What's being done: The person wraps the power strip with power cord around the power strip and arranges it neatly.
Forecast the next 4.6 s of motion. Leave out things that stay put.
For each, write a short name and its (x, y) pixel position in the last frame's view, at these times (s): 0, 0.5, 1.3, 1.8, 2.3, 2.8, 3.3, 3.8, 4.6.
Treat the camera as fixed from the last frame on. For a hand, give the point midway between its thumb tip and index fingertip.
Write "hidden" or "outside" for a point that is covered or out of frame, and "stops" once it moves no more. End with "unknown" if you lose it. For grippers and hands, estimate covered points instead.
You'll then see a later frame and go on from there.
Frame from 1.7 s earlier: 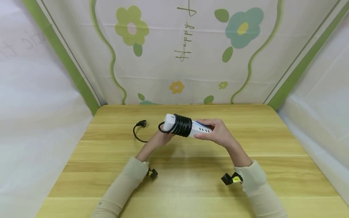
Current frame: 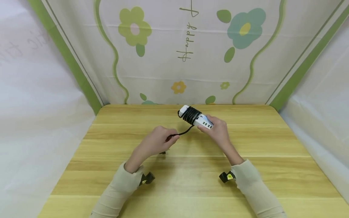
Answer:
white power strip with black cord: (196, 119) (184, 132) (178, 152) (182, 144) (189, 128) (199, 118) (199, 118) (195, 121) (184, 133)
left hand: (178, 140) (170, 130) (170, 129) (179, 132) unknown
right hand: (202, 122) (190, 135) (184, 152) (189, 144) (197, 130) (205, 120) (204, 120) (200, 124) (189, 136)

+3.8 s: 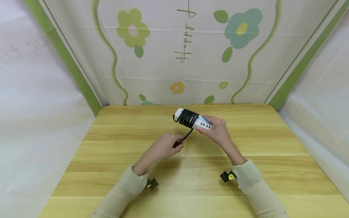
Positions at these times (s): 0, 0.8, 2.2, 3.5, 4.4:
white power strip with black cord: (194, 121) (183, 133) (175, 144) (178, 143) (178, 142)
left hand: (183, 147) (177, 138) (177, 127) (181, 130) (181, 131)
right hand: (199, 124) (188, 136) (180, 146) (186, 144) (186, 142)

